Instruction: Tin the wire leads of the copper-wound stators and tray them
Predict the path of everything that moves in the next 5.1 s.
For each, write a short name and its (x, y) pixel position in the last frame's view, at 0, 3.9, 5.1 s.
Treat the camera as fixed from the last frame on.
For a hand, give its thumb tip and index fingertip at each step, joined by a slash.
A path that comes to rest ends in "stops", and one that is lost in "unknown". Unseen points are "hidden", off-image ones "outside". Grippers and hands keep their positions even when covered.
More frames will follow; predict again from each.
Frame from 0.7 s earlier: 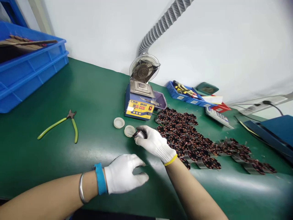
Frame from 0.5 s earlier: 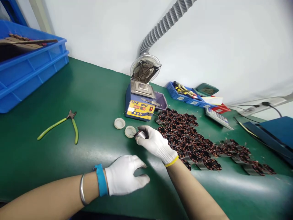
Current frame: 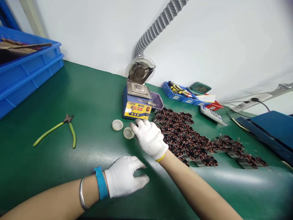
right hand: (136, 130)/(132, 126) (147, 168)/(150, 150) (155, 164)/(152, 168)

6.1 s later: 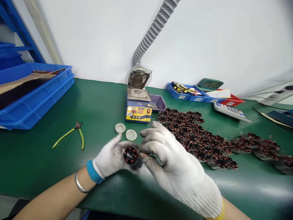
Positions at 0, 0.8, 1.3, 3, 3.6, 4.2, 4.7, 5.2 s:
copper-wound stator: (131, 156) (125, 150) (124, 156) (136, 157) (131, 148) (136, 164) (131, 158) (129, 147)
left hand: (124, 134)/(131, 145) (115, 134)/(127, 147) (116, 131)/(130, 157) (136, 143)/(141, 157) (133, 141)/(130, 144) (135, 148)/(136, 153) (129, 142)/(130, 149) (136, 148)/(133, 144)
right hand: (144, 151)/(141, 155) (155, 139)/(156, 141) (146, 143)/(144, 144) (146, 147)/(149, 154) (146, 148)/(142, 150) (142, 154)/(143, 160) (141, 150)/(140, 157) (144, 142)/(147, 150)

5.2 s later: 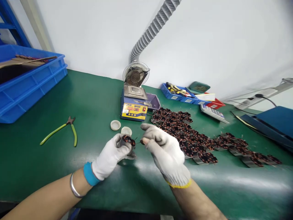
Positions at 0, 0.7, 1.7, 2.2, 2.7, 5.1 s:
copper-wound stator: (127, 144) (131, 144) (137, 132) (137, 125) (139, 121) outside
left hand: (134, 146)/(130, 142) (137, 162)/(128, 135) (137, 160)/(135, 164) (136, 160)/(135, 164) (137, 160)/(138, 160) (134, 157)/(131, 151)
right hand: (142, 140)/(145, 148) (125, 152)/(131, 136) (133, 130)/(134, 131) (134, 125)/(134, 123) (138, 125)/(136, 114) outside

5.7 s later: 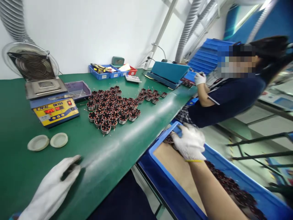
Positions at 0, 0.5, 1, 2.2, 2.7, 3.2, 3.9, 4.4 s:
copper-wound stator: (106, 128) (106, 128) (60, 174) (12, 212) (34, 182) (44, 168) (31, 204) hidden
left hand: (79, 165)/(79, 158) (79, 167)/(82, 159) (52, 157)/(71, 173) unknown
right hand: (168, 133)/(171, 129) (106, 135)/(105, 131) (68, 172)/(70, 144) (18, 188)/(11, 202) (60, 169)/(56, 166) (50, 177)/(47, 180) (12, 188)/(15, 198) unknown

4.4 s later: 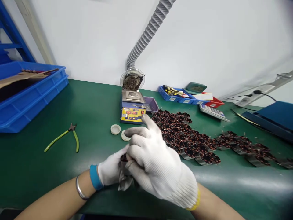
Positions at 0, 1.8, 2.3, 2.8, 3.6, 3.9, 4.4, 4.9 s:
copper-wound stator: hidden (129, 163) (130, 159) (129, 157) (130, 167) (124, 156) (135, 160) (139, 141)

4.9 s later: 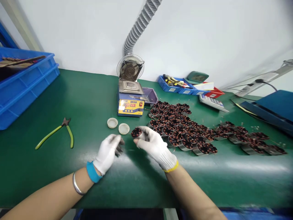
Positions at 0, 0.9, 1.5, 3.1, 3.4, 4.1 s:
copper-wound stator: (137, 134) (136, 126) (131, 122) (206, 110) outside outside
left hand: (122, 135)/(121, 142) (136, 155)/(135, 155) (135, 157)/(136, 152) (135, 154)/(134, 150) unknown
right hand: (134, 141)/(135, 130) (132, 130)/(135, 121) (132, 125)/(130, 119) (225, 118)/(226, 107) outside outside

